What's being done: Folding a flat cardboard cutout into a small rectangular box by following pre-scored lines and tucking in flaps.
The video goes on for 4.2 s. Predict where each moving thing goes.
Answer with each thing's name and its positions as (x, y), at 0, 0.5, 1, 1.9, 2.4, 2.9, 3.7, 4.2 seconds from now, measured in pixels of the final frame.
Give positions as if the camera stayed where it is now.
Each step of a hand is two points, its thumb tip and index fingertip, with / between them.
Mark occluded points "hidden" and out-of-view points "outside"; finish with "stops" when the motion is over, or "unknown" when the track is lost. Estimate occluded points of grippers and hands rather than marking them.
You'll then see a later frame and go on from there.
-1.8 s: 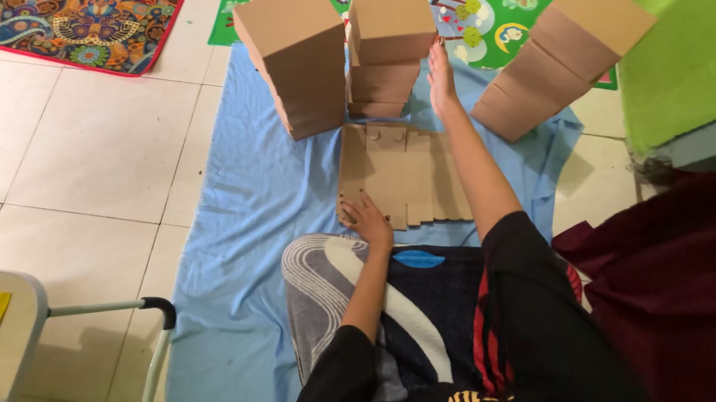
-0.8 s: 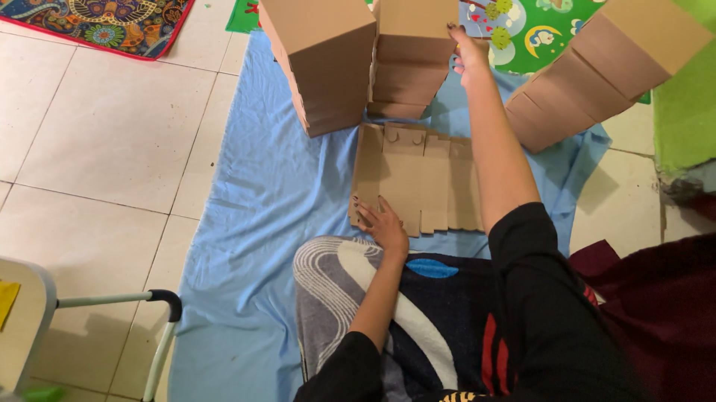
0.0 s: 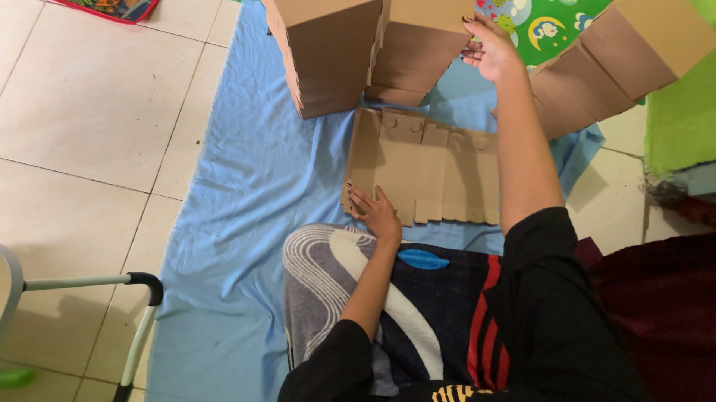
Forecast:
flat brown cardboard box cutout: (412, 170) (412, 170) (407, 171) (422, 186) (429, 198) (419, 205) (434, 212) (473, 183)
left hand: (390, 210)/(374, 189) (392, 210)/(382, 186) (379, 191)/(381, 188) (393, 215)/(383, 192) (390, 207)/(372, 186) (375, 212)/(351, 199) (391, 229)/(391, 207) (381, 223)/(385, 218)
right hand: (468, 23)/(465, 11) (489, 114)/(493, 113) (469, 236)/(468, 229) (419, 207)/(415, 200) (441, 253)/(433, 247) (432, 244)/(437, 237) (473, 233)/(476, 228) (507, 202)/(517, 198)

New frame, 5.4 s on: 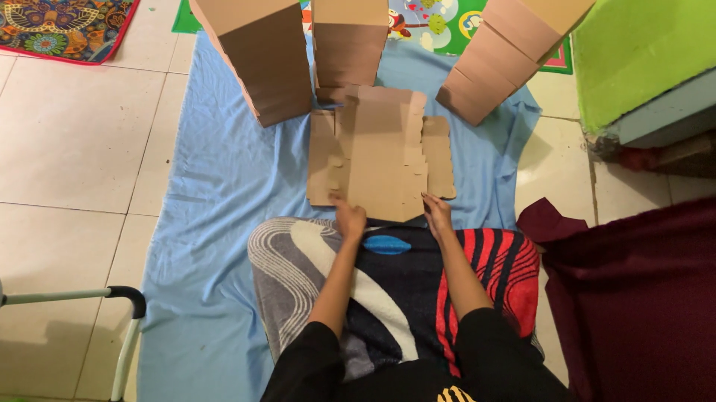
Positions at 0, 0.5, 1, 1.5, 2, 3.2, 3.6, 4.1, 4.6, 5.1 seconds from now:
left hand: (356, 207)/(334, 198) (403, 225)/(398, 211) (402, 208)/(402, 208) (405, 204)/(403, 201) (400, 202)/(400, 199) stops
right hand: (423, 195)/(424, 192) (422, 197)/(422, 196) (421, 198)/(422, 197) (415, 202)/(413, 199) (409, 207)/(408, 203) stops

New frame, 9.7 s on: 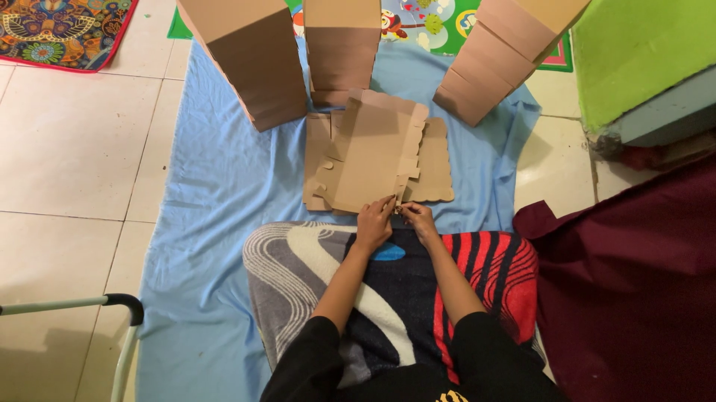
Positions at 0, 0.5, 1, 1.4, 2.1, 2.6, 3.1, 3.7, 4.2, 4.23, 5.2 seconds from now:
flat brown cardboard box cutout: (373, 152) (373, 151) (373, 152) (372, 152) (373, 153) (373, 152) (374, 152) (373, 154) (374, 155) (374, 155) (388, 159)
left hand: (386, 213)/(397, 197) (388, 213)/(398, 199) (390, 212)/(397, 199) (395, 215)/(397, 200) (395, 214)/(396, 204) (395, 214)/(396, 203) (394, 214)/(395, 204) (396, 213)/(397, 201) (397, 210)/(401, 202) (394, 209)/(398, 201) (343, 204)/(347, 204)
right hand: (397, 207)/(398, 207) (397, 207)/(398, 207) (396, 206)/(398, 206) (395, 206)/(397, 209) (400, 204)/(399, 207) (396, 209)/(398, 207) (395, 208)/(397, 210) (397, 207)/(399, 211) (403, 201)/(404, 211) (404, 202)/(404, 212) (429, 199)/(433, 207)

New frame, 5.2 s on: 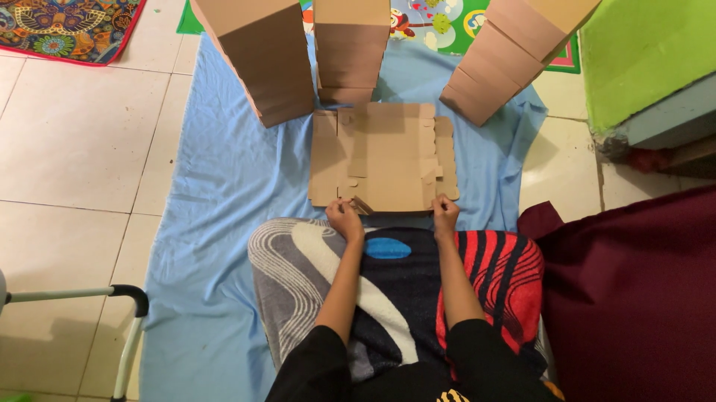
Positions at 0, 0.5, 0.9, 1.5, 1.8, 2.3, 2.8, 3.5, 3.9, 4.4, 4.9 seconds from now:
flat brown cardboard box cutout: (393, 157) (396, 158) (396, 156) (402, 153) (406, 152) (409, 152) stops
left hand: (346, 202)/(350, 202) (356, 202)/(358, 199) (362, 202)/(360, 198) (369, 206)/(371, 198) (374, 207)/(372, 195) (384, 211)/(377, 202) stops
right hand: (433, 198)/(436, 207) (435, 200)/(441, 208) (421, 198)/(426, 198) (388, 201)/(390, 203) (401, 195)/(402, 202) (406, 203)/(404, 212) (404, 203)/(403, 205) (404, 202)/(403, 203) (404, 203)/(403, 204) (406, 205)/(401, 203) (402, 207)/(397, 201)

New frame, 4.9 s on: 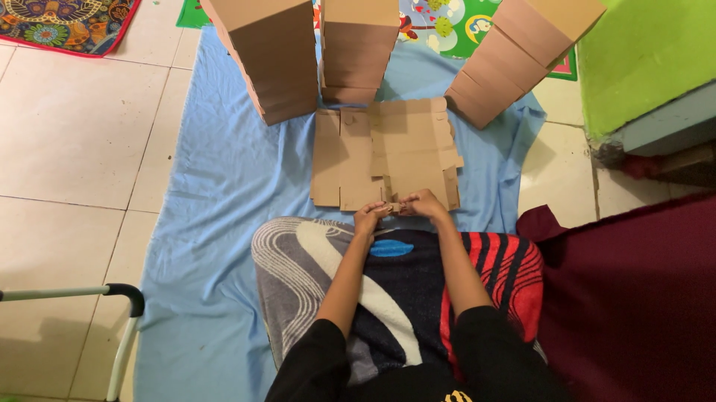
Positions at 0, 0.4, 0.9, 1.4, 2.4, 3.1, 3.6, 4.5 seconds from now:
flat brown cardboard box cutout: (414, 154) (415, 155) (419, 158) (422, 158) (412, 166) (406, 168) (410, 171) (413, 173)
left hand: (389, 212)/(382, 204) (391, 211)/(382, 204) (395, 213)/(384, 206) (394, 209)/(388, 204) (384, 210)/(380, 201) (369, 207)/(371, 192) stops
right hand: (403, 209)/(397, 203) (406, 210)/(400, 199) (396, 214)/(398, 199) (454, 201)/(460, 188) (446, 200)/(452, 191) (424, 219)/(431, 193) (430, 203)/(442, 194) (433, 208)/(441, 189)

